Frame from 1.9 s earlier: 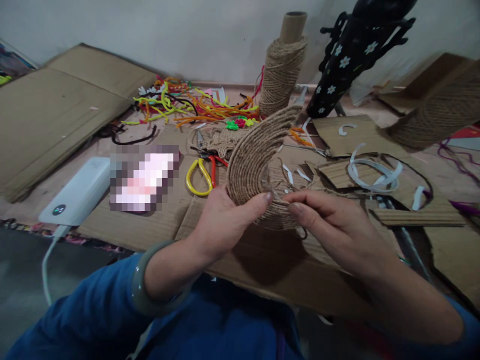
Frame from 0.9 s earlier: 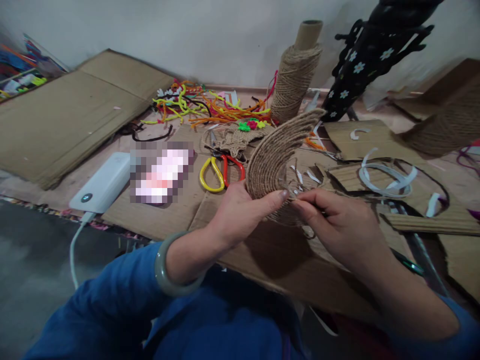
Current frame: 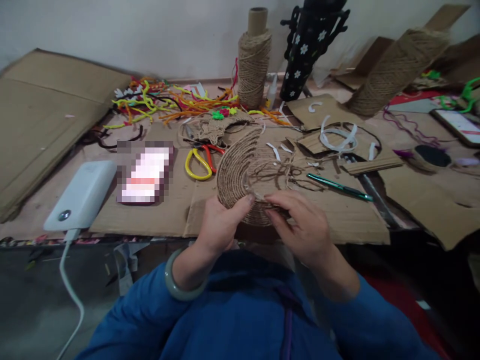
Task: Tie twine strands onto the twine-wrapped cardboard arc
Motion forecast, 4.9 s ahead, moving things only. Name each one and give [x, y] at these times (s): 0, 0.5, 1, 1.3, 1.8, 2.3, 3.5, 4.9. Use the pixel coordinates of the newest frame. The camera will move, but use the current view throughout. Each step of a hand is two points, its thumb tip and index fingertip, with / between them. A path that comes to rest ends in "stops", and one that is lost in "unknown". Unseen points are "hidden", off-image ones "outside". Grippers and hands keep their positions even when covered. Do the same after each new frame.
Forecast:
twine-wrapped cardboard crescent: [234, 184] [234, 183] [232, 186] [231, 184] [230, 184] [232, 185] [243, 194] [251, 198]
loose jute twine strands: [283, 176] [285, 170] [280, 170] [282, 170] [281, 169] [283, 169] [287, 160] [288, 171]
left hand: [255, 195]/[254, 190] [254, 194]/[253, 191] [252, 196]/[254, 193] [251, 195]/[252, 191] [252, 194]/[251, 186] [251, 196]/[253, 193] [262, 205]/[267, 195] [259, 202]/[264, 207]
right hand: [270, 208]/[262, 206] [265, 208]/[261, 209] [264, 211]/[260, 209] [268, 213]/[260, 206] [273, 212]/[262, 204] [263, 201]/[265, 215] [262, 182]/[264, 183] [259, 197]/[268, 207]

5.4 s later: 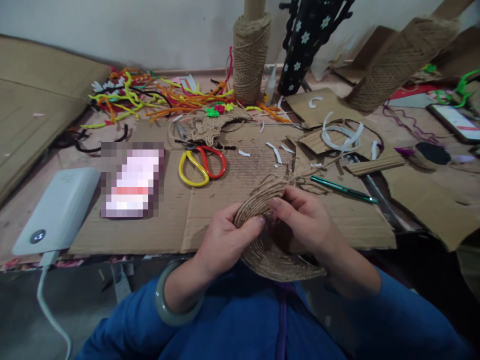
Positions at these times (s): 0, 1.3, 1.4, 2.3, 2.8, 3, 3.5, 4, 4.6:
twine-wrapped cardboard crescent: [253, 212] [255, 210] [254, 209] [254, 211] [255, 210] [251, 211] [253, 211] [247, 203] [240, 198]
loose jute twine strands: [294, 179] [291, 201] [291, 204] [279, 184] [293, 205] [291, 198] [289, 191] [283, 196] [275, 198]
left hand: [266, 216]/[271, 219] [265, 214]/[261, 222] [265, 213]/[261, 221] [265, 214]/[262, 219] [266, 214]/[263, 222] [264, 212]/[264, 217] [270, 217]/[264, 209] [265, 210]/[261, 208] [255, 202]/[252, 197]
right hand: [264, 200]/[271, 211] [269, 176]/[271, 199] [278, 173]/[271, 199] [261, 186]/[269, 201] [275, 173]/[271, 192] [261, 206]/[256, 176] [267, 194]/[263, 171] [286, 199]/[281, 203] [284, 204]/[278, 204]

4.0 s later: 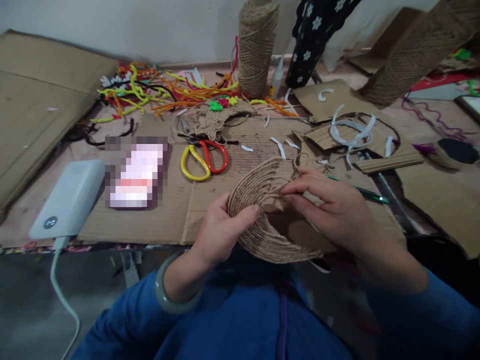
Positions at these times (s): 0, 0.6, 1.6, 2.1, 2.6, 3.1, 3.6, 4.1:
twine-wrapped cardboard crescent: [245, 198] [239, 193] [238, 190] stops
loose jute twine strands: [283, 192] [276, 193] [269, 194] [270, 193] [276, 202] [287, 184] [284, 183] [282, 181]
left hand: [264, 206]/[260, 203] [254, 196]/[251, 192] [249, 198]/[250, 197] [249, 196]/[250, 190] [248, 197]/[247, 196] [251, 201]/[249, 196] stops
right hand: [287, 195]/[282, 199] [284, 200]/[278, 200] [264, 209]/[268, 216] [274, 192]/[264, 191] [277, 202]/[262, 192] [269, 208]/[259, 203] [265, 209]/[257, 207] [268, 198]/[255, 192]

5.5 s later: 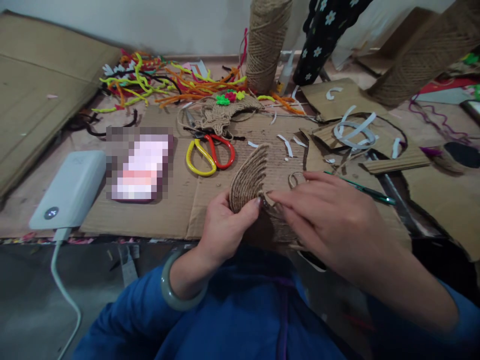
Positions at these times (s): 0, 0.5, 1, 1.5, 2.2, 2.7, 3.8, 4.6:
loose jute twine strands: [292, 183] [291, 193] [289, 180] [287, 179] [282, 202] [280, 203] [279, 187] [278, 202]
left hand: [262, 199]/[260, 197] [266, 204]/[263, 199] [263, 197]/[259, 194] [259, 193]/[256, 185] [258, 190]/[254, 183] [261, 192]/[257, 183] [262, 199]/[260, 193] [260, 192]/[255, 187]
right hand: [279, 204]/[270, 203] [268, 192]/[268, 199] [280, 205]/[277, 208] [276, 212]/[273, 213] [274, 213]/[259, 204] [277, 216]/[260, 206] [260, 189]/[264, 196] [278, 207]/[273, 206]

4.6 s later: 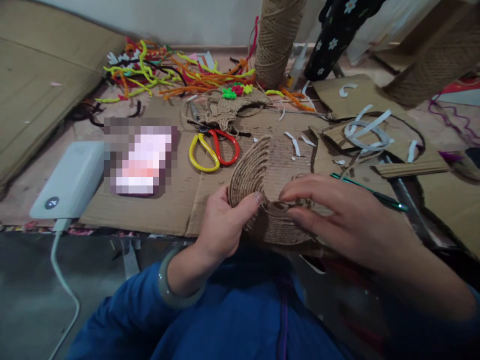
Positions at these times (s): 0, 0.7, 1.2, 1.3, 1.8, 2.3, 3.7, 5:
twine-wrapped cardboard crescent: [245, 183] [242, 182] [246, 184] [245, 187] [238, 184] [238, 182] [236, 183] [229, 177]
loose jute twine strands: [283, 203] [291, 197] [291, 192] [294, 187] [290, 185] [287, 187] [286, 189] [292, 198]
left hand: [265, 192]/[260, 186] [262, 187]/[257, 181] [268, 199]/[268, 189] [274, 206]/[277, 195] [270, 196]/[270, 173] [268, 195]/[271, 178] [268, 196]/[268, 187] [266, 193]/[260, 178]
right hand: [284, 209]/[278, 207] [296, 208]/[285, 193] [284, 204]/[281, 216] [282, 204]/[280, 215] [296, 209]/[284, 206] [292, 209]/[285, 211] [290, 207]/[282, 210] [274, 197]/[276, 206]

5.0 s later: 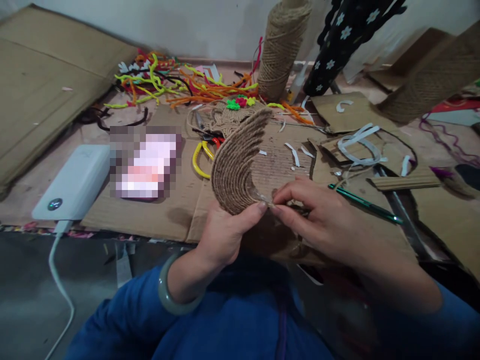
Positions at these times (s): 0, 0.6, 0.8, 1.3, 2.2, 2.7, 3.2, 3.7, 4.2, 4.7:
twine-wrapped cardboard crescent: [233, 185] [232, 187] [233, 182] [302, 150] [242, 96] [218, 88] [263, 113] [304, 163] stops
loose jute twine strands: [293, 208] [294, 220] [290, 209] [371, 223] [336, 149] [341, 149] [348, 149] [354, 184] [341, 181] [340, 182]
left hand: [268, 202]/[263, 187] [267, 201]/[261, 183] [268, 199]/[264, 181] [355, 173]/[344, 157] [277, 105]/[270, 109] [253, 94]/[245, 93] [298, 126]/[289, 129] [337, 183]/[326, 167] [332, 184]/[326, 167] [333, 184]/[326, 170]
right hand: [275, 206]/[276, 214] [273, 200]/[277, 214] [273, 198]/[276, 212] [363, 175]/[333, 192] [343, 128]/[343, 132] unknown

